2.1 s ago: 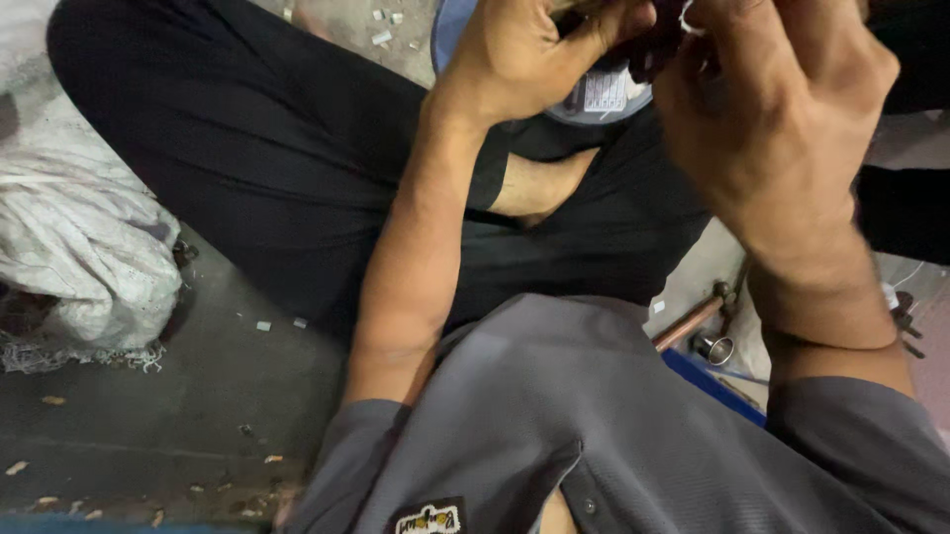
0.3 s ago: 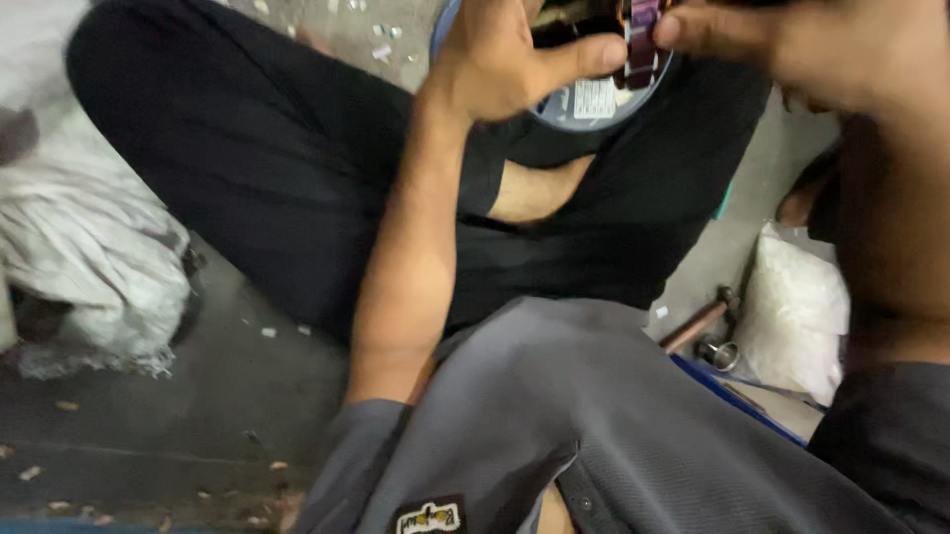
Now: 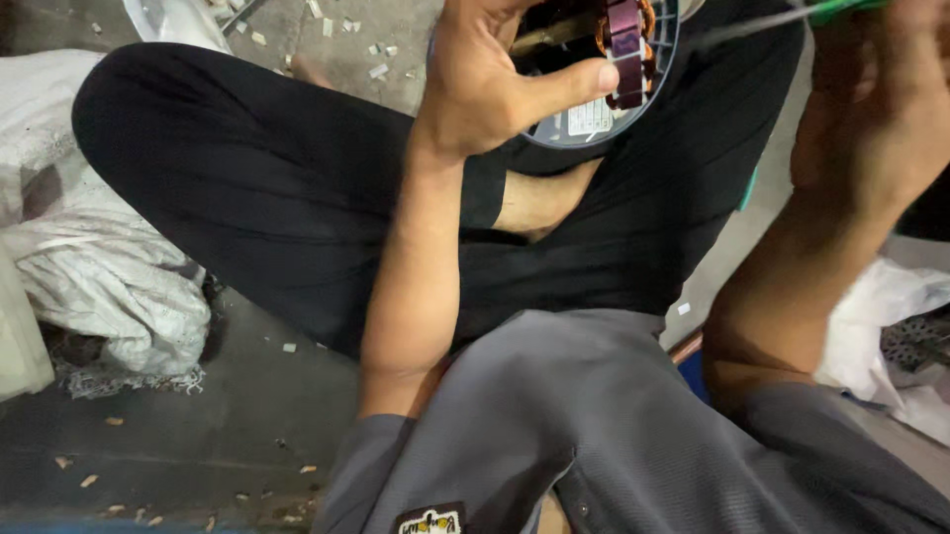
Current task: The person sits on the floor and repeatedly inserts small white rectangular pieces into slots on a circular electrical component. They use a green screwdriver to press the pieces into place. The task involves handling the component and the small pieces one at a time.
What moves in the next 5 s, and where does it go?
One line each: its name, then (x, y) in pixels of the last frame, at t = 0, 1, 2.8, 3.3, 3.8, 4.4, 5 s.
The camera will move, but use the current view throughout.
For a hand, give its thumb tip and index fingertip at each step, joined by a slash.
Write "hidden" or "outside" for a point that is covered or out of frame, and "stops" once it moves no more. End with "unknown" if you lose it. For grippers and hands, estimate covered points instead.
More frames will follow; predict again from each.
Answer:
purple stator with copper coils: (626, 42) (633, 44) (627, 43) (628, 1) (666, 11) (729, 36) (729, 36)
green screwdriver: (824, 10) (774, 145) (797, 54) (724, 25) (718, 22) (799, 151) (772, 181)
small white rectangular piece: hidden hidden hidden hidden hidden (732, 143) (703, 171)
left hand: (604, 81)/(602, 3) (610, 58)/(612, 14) (578, 58)/outside (562, 36)/outside (569, 46)/outside (745, 194)/(773, 159) (698, 171)/(696, 164)
right hand: outside (715, 103)/(857, 173) (739, 40)/(757, 12) outside outside (721, 141)/(736, 107) (695, 190)/(714, 158)

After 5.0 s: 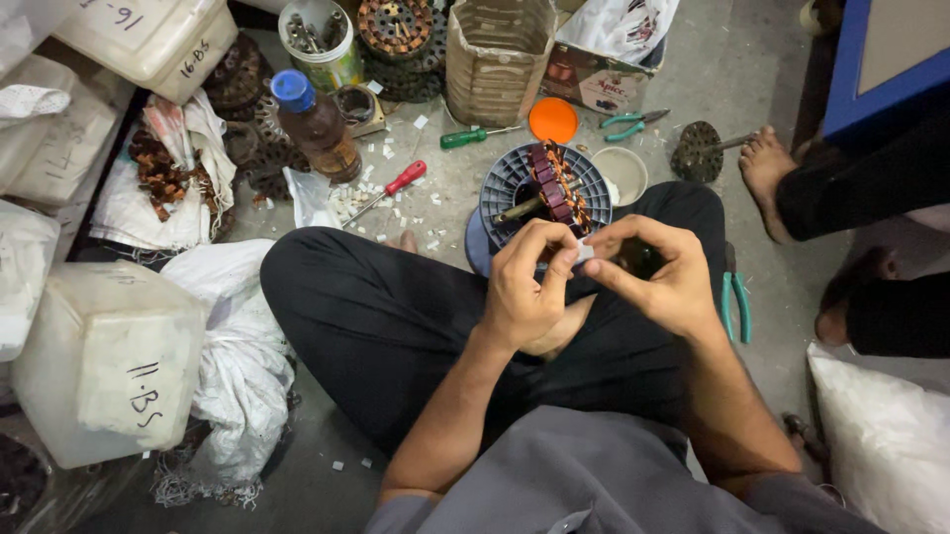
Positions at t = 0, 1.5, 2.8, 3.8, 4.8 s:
purple stator with copper coils: (557, 187) (557, 187) (557, 187) (557, 187) (556, 208)
green screwdriver: (635, 255) (641, 274) (653, 269) hidden hidden
small white rectangular piece: (583, 251) (580, 247) (603, 248) (592, 245) (567, 204)
left hand: (571, 247)/(568, 243) (578, 255)/(575, 240) (598, 259)/(596, 244) (582, 245)/(582, 237) (555, 219)/(549, 202)
right hand: (592, 267)/(595, 246) (592, 255)/(597, 242) (607, 253)/(612, 241) (600, 246)/(605, 239) (583, 218)/(577, 211)

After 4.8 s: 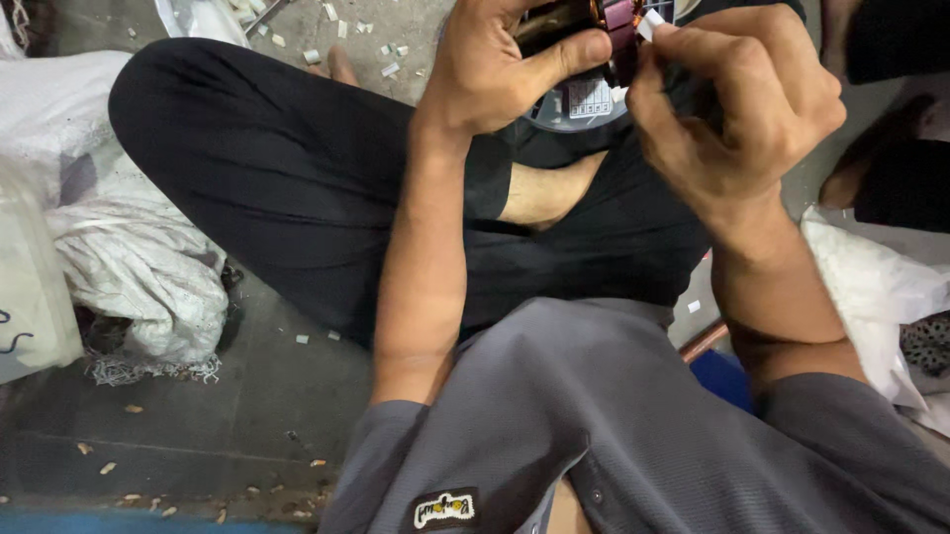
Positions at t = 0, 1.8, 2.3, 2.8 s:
purple stator with copper coils: (622, 30) (614, 40) (617, 45) (602, 27)
left hand: (607, 50)/(604, 15) (585, 47)/(576, 36) (597, 70)/(581, 18) (587, 51)/outside

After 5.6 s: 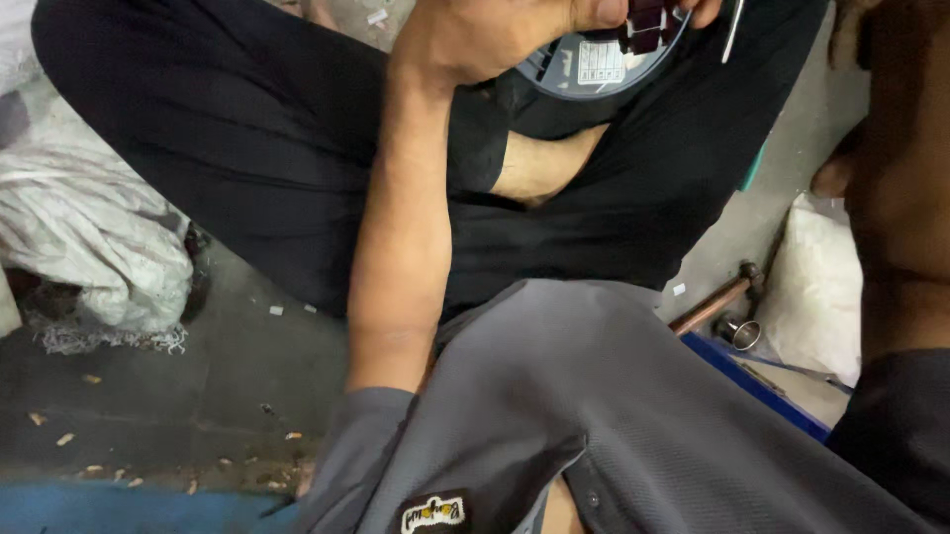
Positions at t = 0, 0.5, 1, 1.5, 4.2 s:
purple stator with copper coils: hidden hidden (615, 7) outside outside
green screwdriver: hidden hidden hidden outside (769, 94)

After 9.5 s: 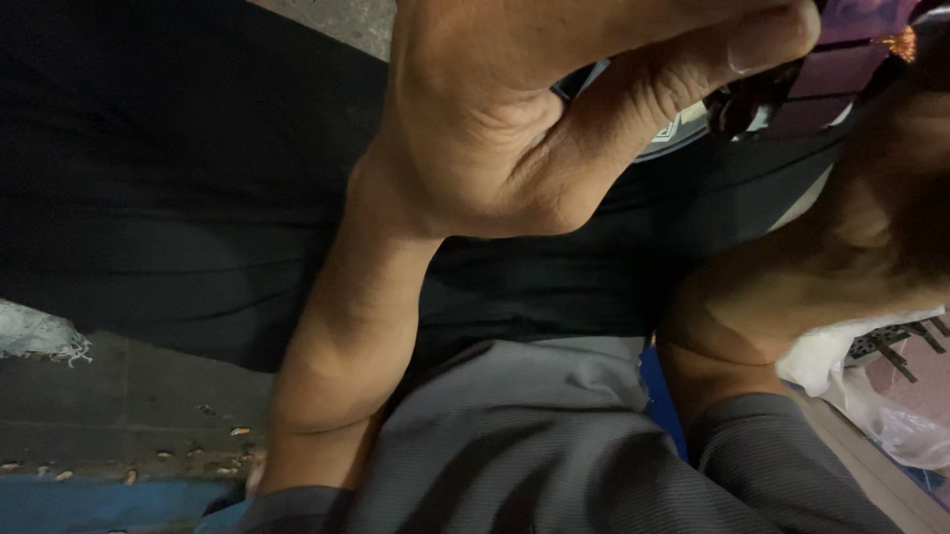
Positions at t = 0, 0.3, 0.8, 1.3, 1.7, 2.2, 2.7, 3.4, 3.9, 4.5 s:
purple stator with copper coils: (839, 52) (856, 53) (892, 36) (932, 18) outside hidden hidden hidden hidden hidden
green screwdriver: hidden hidden outside (916, 8) hidden hidden hidden (901, 207) outside (927, 259)
small white rectangular piece: hidden hidden hidden hidden hidden hidden hidden (867, 207) (902, 184) (863, 218)
right hand: (808, 128)/(821, 93) (802, 124)/(814, 93) (793, 107)/(799, 85) outside outside outside outside (821, 214)/(866, 201) (910, 219)/outside (860, 210)/(900, 199)

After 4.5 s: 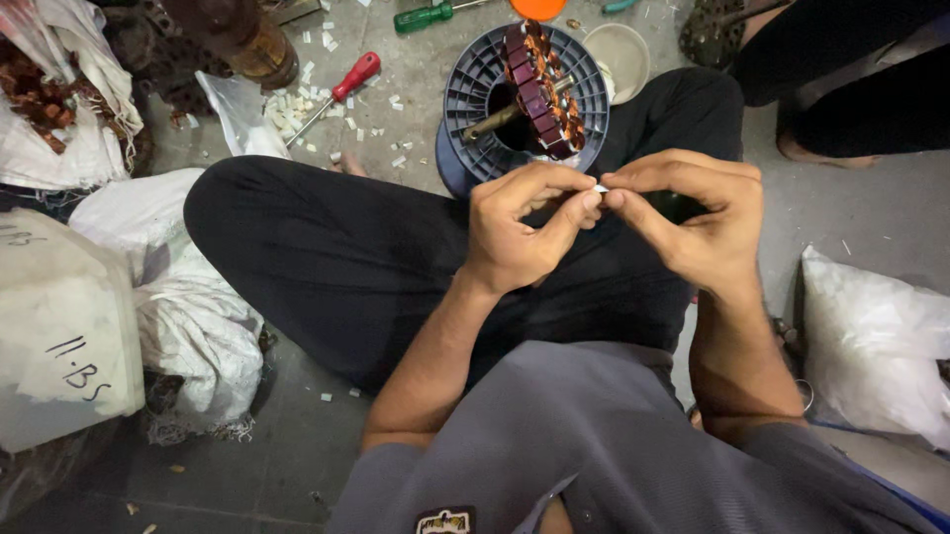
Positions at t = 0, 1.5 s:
green screwdriver: (665, 205) (673, 225)
left hand: (591, 194)/(590, 183) (601, 211)/(605, 197)

